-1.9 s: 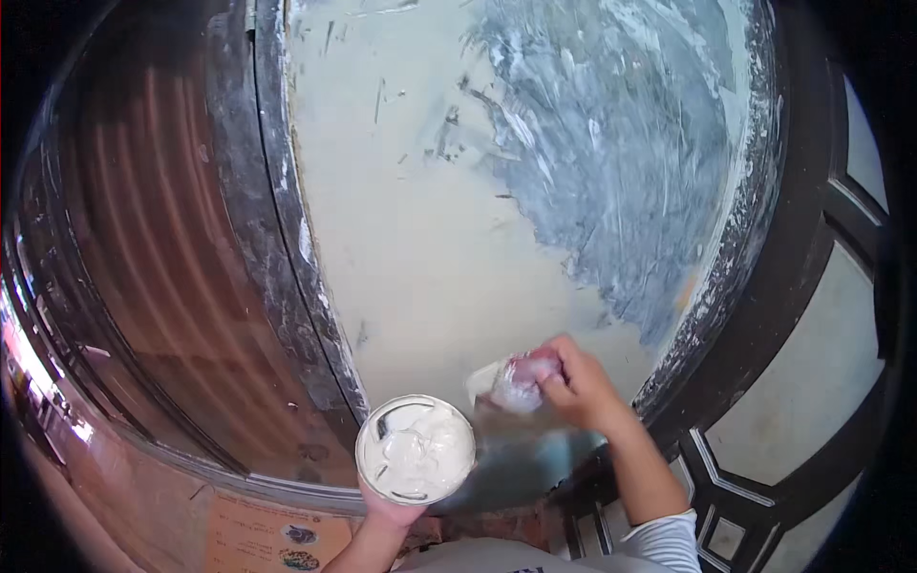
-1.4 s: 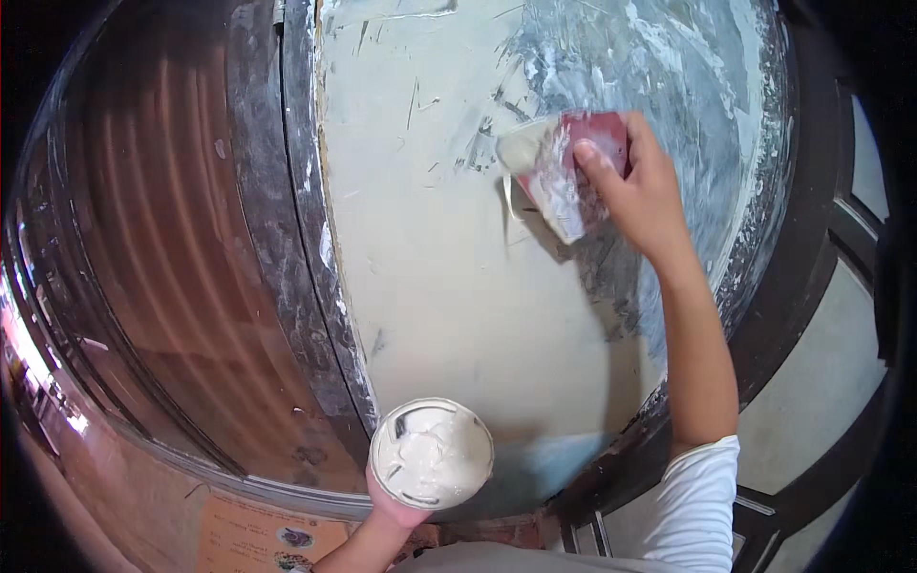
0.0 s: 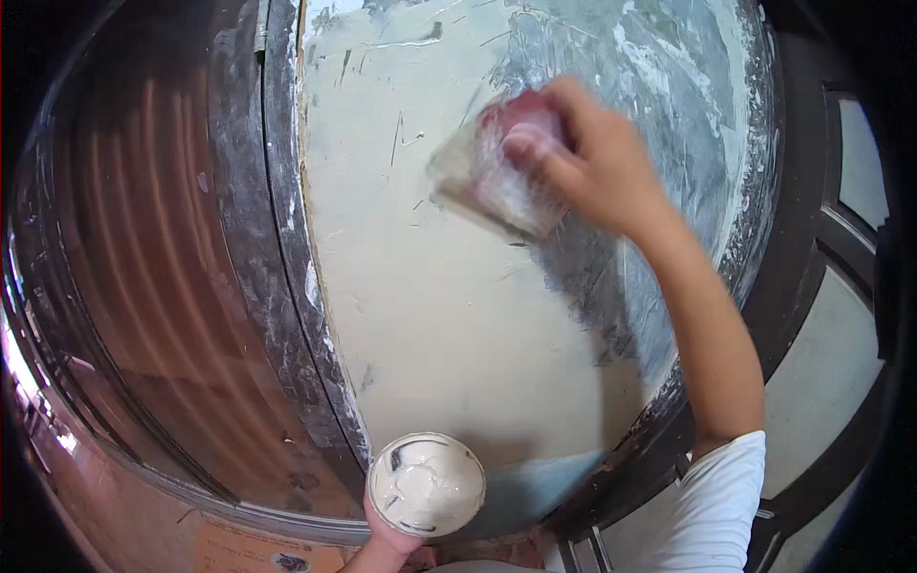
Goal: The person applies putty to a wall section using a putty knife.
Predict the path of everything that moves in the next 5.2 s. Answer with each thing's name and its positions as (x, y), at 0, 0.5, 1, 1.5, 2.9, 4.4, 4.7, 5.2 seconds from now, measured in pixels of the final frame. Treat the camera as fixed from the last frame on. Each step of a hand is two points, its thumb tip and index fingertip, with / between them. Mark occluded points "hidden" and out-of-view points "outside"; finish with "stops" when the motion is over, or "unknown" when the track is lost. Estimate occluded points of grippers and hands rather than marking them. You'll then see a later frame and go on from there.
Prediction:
round tub of white putty: (427, 484) (425, 484) (427, 485) (427, 486) (421, 488) (399, 488) (386, 493) (373, 493)
red putty scraper: (499, 163) (497, 151) (569, 90) (591, 50) (501, 156) (399, 62) (500, 5) (469, 28)
left hand: (378, 468)/(413, 448) (374, 465)/(412, 448) (377, 466)/(412, 448) (376, 469)/(413, 451) (365, 471)/(407, 451) (344, 476)/(387, 456) (337, 478)/(383, 462) (320, 467)/(375, 457)
right hand: (518, 139)/(541, 107) (513, 119)/(540, 90) (572, 69)/(603, 55) (596, 23)/(631, 18) (507, 143)/(530, 103) (402, 31)/(443, 2) outside outside

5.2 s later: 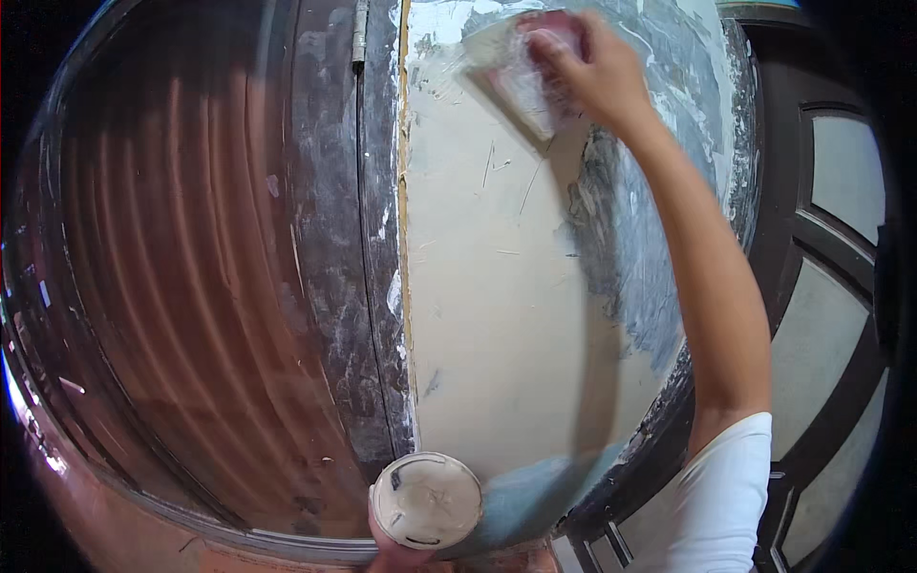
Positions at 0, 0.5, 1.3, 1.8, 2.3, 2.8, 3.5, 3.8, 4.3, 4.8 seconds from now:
round tub of white putty: (427, 501) (427, 501) (428, 501) (430, 501) (429, 506) (431, 507) (418, 509) (408, 511) (416, 511) (477, 513)
red putty scraper: (529, 72) (599, 69) (608, 84) (561, 83) (564, 77) (578, 30) (535, 162) (491, 340) (516, 481) (546, 479)
right hand: (536, 38)/(563, 21) (608, 40)/(632, 48) (615, 52)/(634, 59) (567, 58)/(596, 47) (573, 53)/(601, 41) (588, 50)/(605, 25) (551, 204)/(532, 176) (485, 384)/(480, 362) (523, 496)/(519, 485) (560, 489)/(556, 477)

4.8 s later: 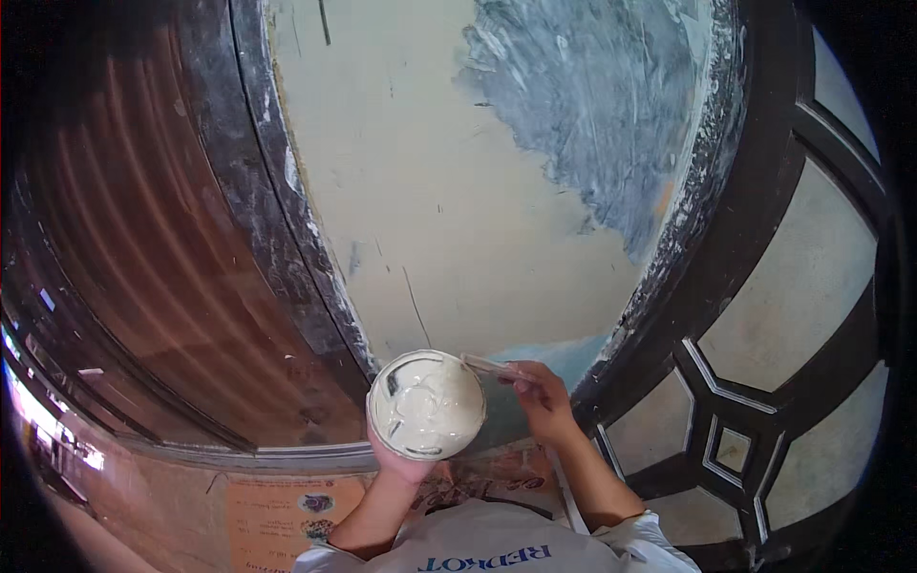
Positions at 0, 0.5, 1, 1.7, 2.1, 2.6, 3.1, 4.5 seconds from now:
round tub of white putty: (426, 405) (473, 436) (490, 452) (492, 454) (490, 454) (470, 456) (398, 447) (325, 431)
red putty scraper: (499, 370) (564, 377) (547, 404) (571, 401) (576, 410) (559, 417) (486, 420) (462, 304)
left hand: (375, 395)/(408, 367) (420, 425)/(465, 393) (432, 450)/(476, 415) (430, 449)/(478, 411) (423, 455)/(471, 413) (404, 459)/(450, 417) (335, 449)/(375, 412) (279, 423)/(310, 399)
right hand: (515, 382)/(510, 368) (574, 394)/(572, 382) (577, 415)/(565, 407) (584, 400)/(586, 390) (600, 401)/(603, 390) (565, 405)/(551, 389) (504, 425)/(503, 406) (469, 299)/(481, 296)

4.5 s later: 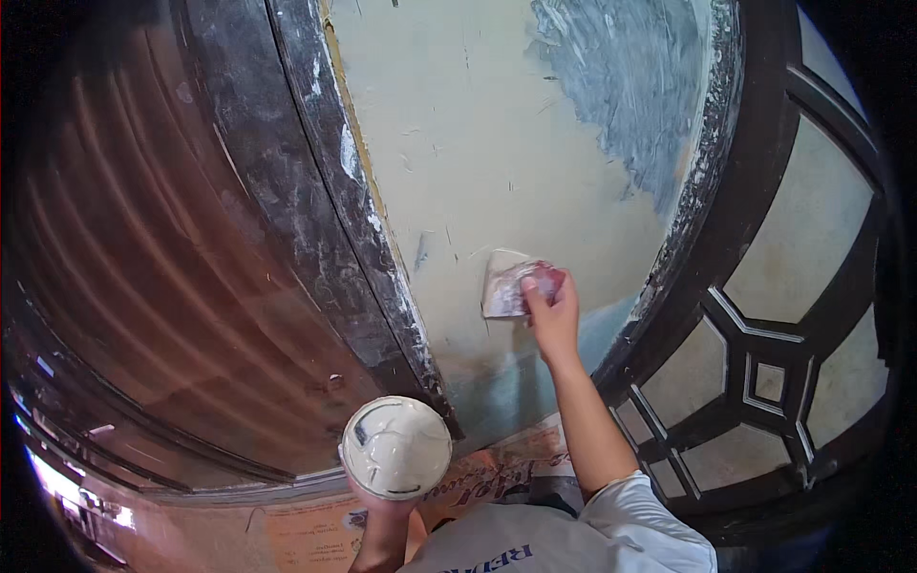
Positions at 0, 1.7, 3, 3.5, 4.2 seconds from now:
red putty scraper: (517, 285) (523, 347) (515, 369) (502, 363) (514, 365)
left hand: (344, 453)/(373, 418) (386, 464)/(379, 434) (356, 452)/(382, 423) (381, 456)/(385, 428) (350, 457)/(383, 426)
right hand: (526, 279)/(533, 275) (528, 338)/(530, 334) (518, 358)/(522, 356) (511, 357)/(515, 355) (519, 368)/(534, 359)

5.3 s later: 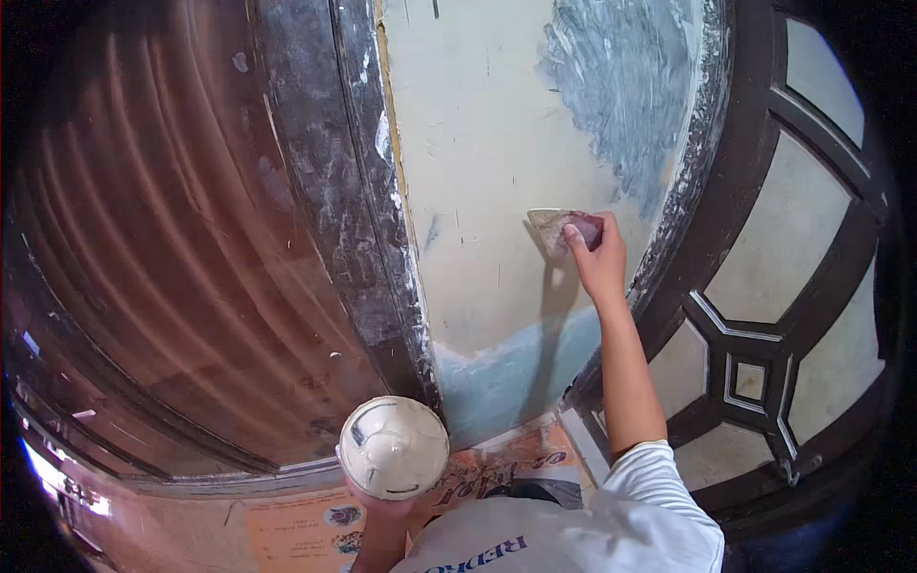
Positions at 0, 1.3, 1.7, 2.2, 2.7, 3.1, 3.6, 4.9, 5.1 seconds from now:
round tub of white putty: (393, 448) (415, 434) (447, 419) (474, 415) (481, 409) (487, 403) (494, 397) (451, 396) (447, 397)
red putty scraper: (563, 231) (530, 299) (566, 282) (542, 287) (552, 272) (563, 272) (571, 280) (531, 308) (520, 328)
left hand: (340, 455)/(367, 422) (357, 433)/(394, 402) (389, 421)/(424, 388) (422, 419)/(454, 385) unknown
right hand: (560, 239)/(574, 231) (553, 288)/(560, 283) (573, 280)/(581, 275) (551, 288)/(559, 281) (555, 274)/(562, 267) (569, 270)/(575, 263) (581, 273)/(586, 267) (542, 303)/(535, 273) (527, 314)/(505, 283)

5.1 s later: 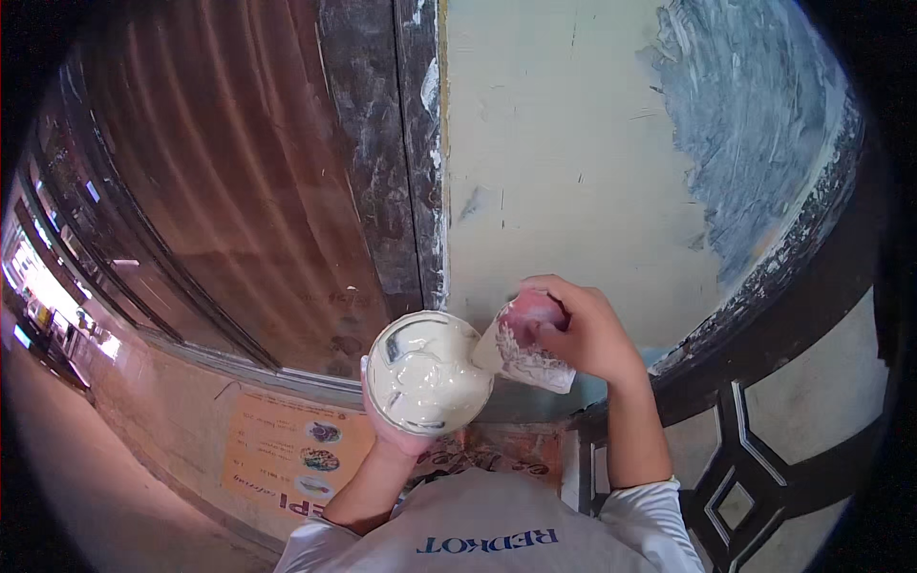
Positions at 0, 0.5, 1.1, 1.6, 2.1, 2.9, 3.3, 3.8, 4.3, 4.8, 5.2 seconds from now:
round tub of white putty: (430, 374) (416, 377) (424, 369) (395, 373) (384, 368) (384, 367) (383, 369) (382, 371) (384, 377) (390, 385) (402, 382)
red putty scraper: (526, 341) (497, 328) (514, 321) outside outside outside outside outside outside (499, 330) (510, 340)
left hand: (361, 358)/(411, 326) (347, 364)/(394, 331) (358, 354)/(408, 323) (329, 359)/(379, 326) (320, 356)/(368, 323) (321, 356)/(369, 323) unknown
right hand: (540, 330)/(531, 287) (511, 333)/(499, 294) (548, 328)/(547, 310) outside unknown

